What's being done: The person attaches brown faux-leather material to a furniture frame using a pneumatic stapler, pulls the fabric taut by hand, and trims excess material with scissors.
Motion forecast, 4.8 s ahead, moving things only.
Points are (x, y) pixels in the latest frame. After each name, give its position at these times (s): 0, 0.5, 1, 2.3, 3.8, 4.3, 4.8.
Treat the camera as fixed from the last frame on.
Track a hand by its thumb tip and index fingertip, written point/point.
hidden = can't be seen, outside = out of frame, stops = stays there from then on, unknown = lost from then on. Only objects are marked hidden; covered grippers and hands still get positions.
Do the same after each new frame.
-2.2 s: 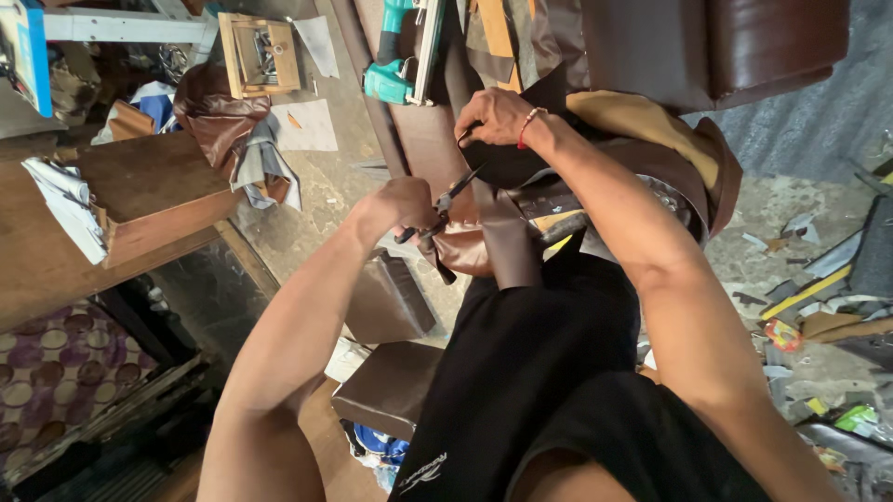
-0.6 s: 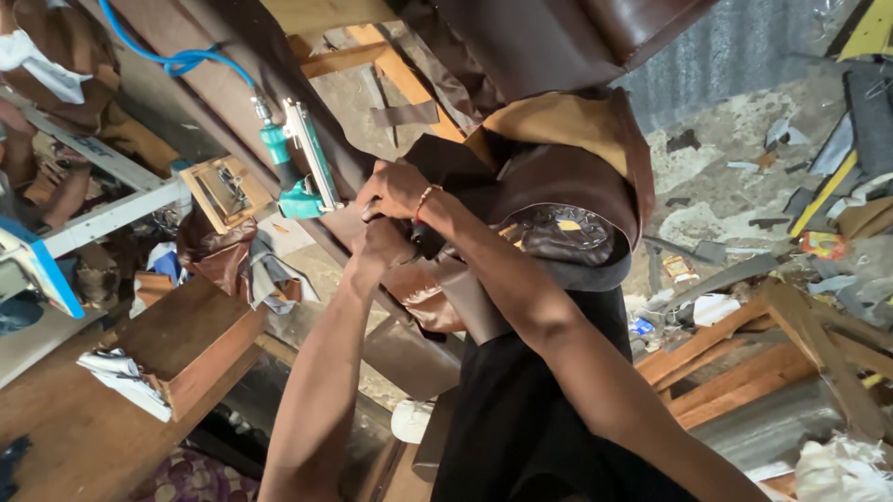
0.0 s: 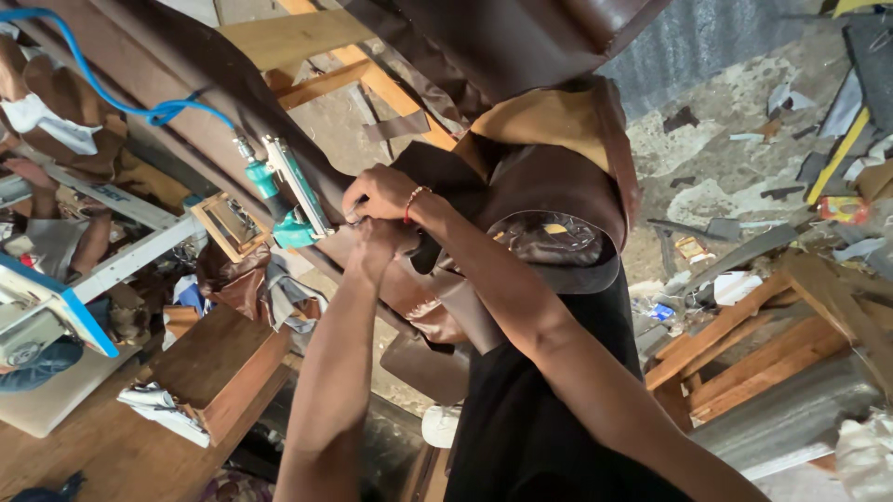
black-handled scissors: hidden (416, 181) (363, 225) (398, 290) stops
brown faux-leather sheet with tan backing: (537, 174) (544, 184) (524, 186) (441, 254) (500, 199) (493, 219) (492, 216)
left hand: (412, 233)/(403, 223) (420, 206)/(410, 198) (384, 262)/(370, 251) (404, 310)/(382, 288) (435, 265)/(414, 248) (442, 278)/(429, 276) (435, 270)/(452, 276)
right hand: (355, 215)/(349, 210) (342, 204)/(339, 196) (657, 106)/(662, 74) (366, 379)/(340, 363) (452, 167)/(444, 162) (444, 252)/(444, 242) (468, 282)/(430, 258)

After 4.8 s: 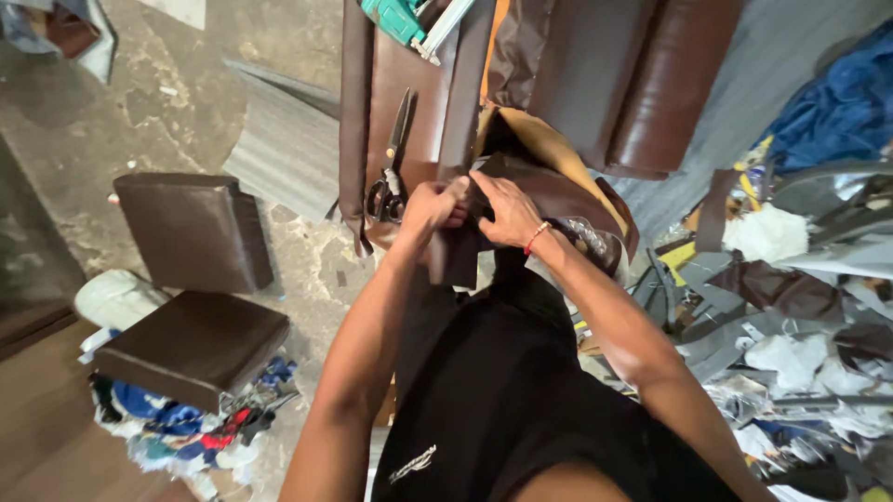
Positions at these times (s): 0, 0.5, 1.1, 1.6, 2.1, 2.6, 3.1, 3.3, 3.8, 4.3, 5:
left hand: (462, 181)/(462, 199) (475, 188)/(470, 200) (474, 180)/(468, 198) (465, 191)/(462, 206) (466, 194)/(455, 210) (460, 197)/(452, 212) (449, 202)/(446, 212) stops
right hand: (484, 217)/(476, 171) (495, 214)/(484, 165) (487, 207)/(478, 182) (486, 175)/(490, 159) (486, 170)/(479, 161) (464, 197)/(467, 179) (453, 229)/(452, 204) (455, 233)/(453, 209) (464, 227)/(464, 207) (479, 228)/(473, 203) (465, 234)/(453, 205)

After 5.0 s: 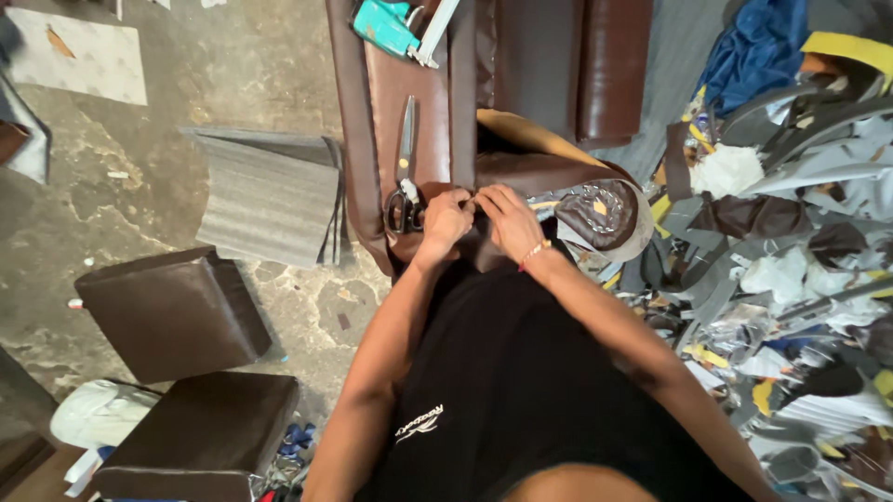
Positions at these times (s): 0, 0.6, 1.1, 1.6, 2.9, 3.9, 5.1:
teal pneumatic stapler with blue hose: (399, 27) (399, 27) (399, 27) (399, 27) (408, 9) (452, 214) (428, 168)
brown faux-leather sheet with tan backing: (547, 172) (551, 176) (556, 174) (559, 173) (555, 180) (566, 180) (571, 179)
left hand: (477, 199)/(474, 205) (477, 202)/(475, 211) (474, 197)/(454, 197) (469, 193)/(452, 181) outside (480, 238)/(466, 238) (446, 200)/(431, 199)
right hand: (500, 219)/(484, 195) (501, 235)/(484, 194) (490, 235)/(483, 206) (489, 229)/(483, 203) (488, 243)/(481, 208) (490, 237)/(484, 210) (495, 245)/(490, 214)

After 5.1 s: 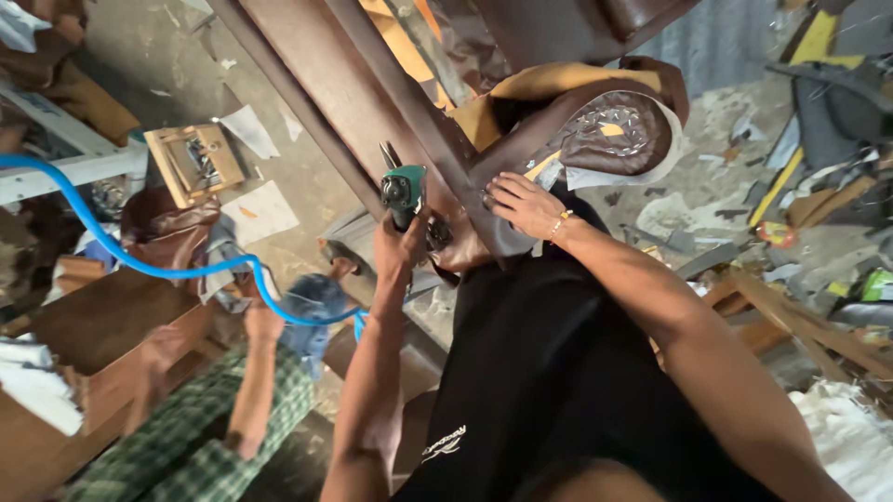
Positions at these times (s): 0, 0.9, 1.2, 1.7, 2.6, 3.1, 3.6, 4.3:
teal pneumatic stapler with blue hose: (403, 195) (446, 220) (370, 135) (362, 142) (362, 142) (362, 142) (362, 142) (381, 130)
brown faux-leather sheet with tan backing: (555, 119) (548, 126) (535, 141) (530, 132) (523, 133) (525, 133) (513, 139) (531, 134)
left hand: (425, 216)/(420, 219) (462, 237)/(448, 230) (395, 160)/(363, 131) (509, 187)/(492, 151) (532, 169)/(530, 157) (537, 172)/(532, 154) (535, 182)/(531, 158) (395, 146)/(357, 133)
right hand: (513, 223)/(487, 200) (516, 224)/(495, 208) (536, 238)/(523, 226) (553, 146)/(530, 131) (565, 145)/(541, 137) (550, 135)/(543, 127) (524, 151)/(507, 137) (525, 155)/(510, 137)

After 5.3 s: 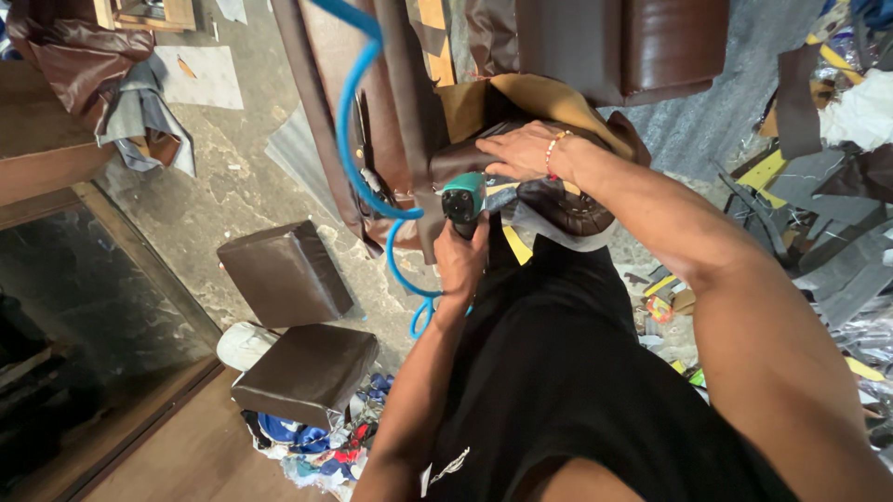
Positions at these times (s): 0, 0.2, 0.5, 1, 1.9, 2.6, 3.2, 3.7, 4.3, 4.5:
teal pneumatic stapler with blue hose: (462, 204) (453, 206) (441, 205) (442, 205) (426, 217) (473, 200) (472, 202) (497, 196) (414, 196) (395, 171)
brown faux-leather sheet with tan backing: (502, 146) (498, 146) (496, 147) (496, 147) (497, 149) (504, 146) (506, 145) (512, 142) (514, 154) (519, 165)
left hand: (483, 212)/(471, 214) (475, 217)/(468, 210) (465, 215)/(453, 219) (465, 217)/(452, 220) (450, 223)/(439, 223) (495, 213)/(481, 210) (496, 216)/(481, 214) (519, 210)/(503, 207) (429, 214)/(414, 202) (419, 199)/(397, 161)
right hand: (491, 173)/(481, 145) (489, 170)/(479, 141) (492, 171)/(481, 143) (491, 171)/(480, 142) (493, 171)/(480, 142) (508, 184)/(486, 135) (522, 172)/(504, 139) (535, 165)/(509, 142) (543, 187)/(518, 150) (555, 217)/(530, 183)

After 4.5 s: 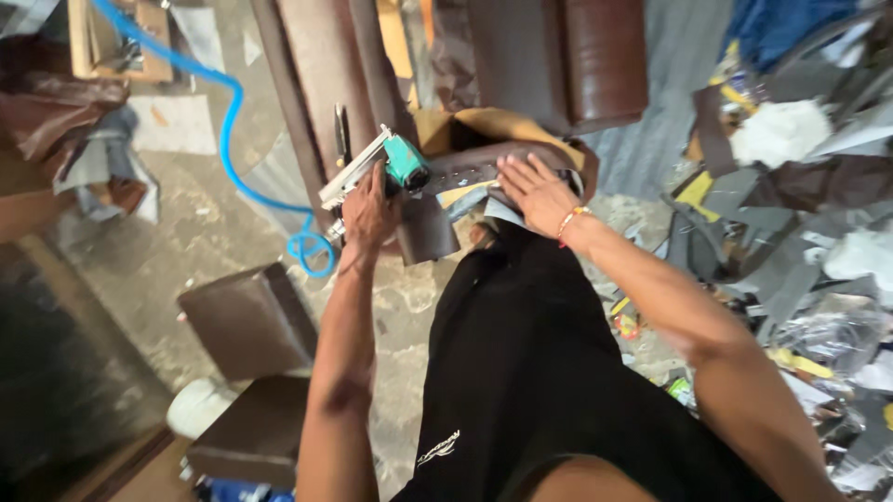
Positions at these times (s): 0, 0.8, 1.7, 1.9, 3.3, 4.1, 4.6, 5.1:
teal pneumatic stapler with blue hose: (380, 167) (370, 175) (370, 175) (370, 175) (394, 180) (505, 189) stops
left hand: (401, 194)/(381, 159) (436, 199)/(428, 177) (533, 158)/(539, 172) (535, 159)/(543, 171) (424, 196)/(405, 172) (521, 200)/(504, 208) stops
right hand: (527, 203)/(502, 174) (551, 184)/(544, 160) (550, 141)/(547, 136) (527, 140)/(522, 129) (528, 168)/(509, 138) stops

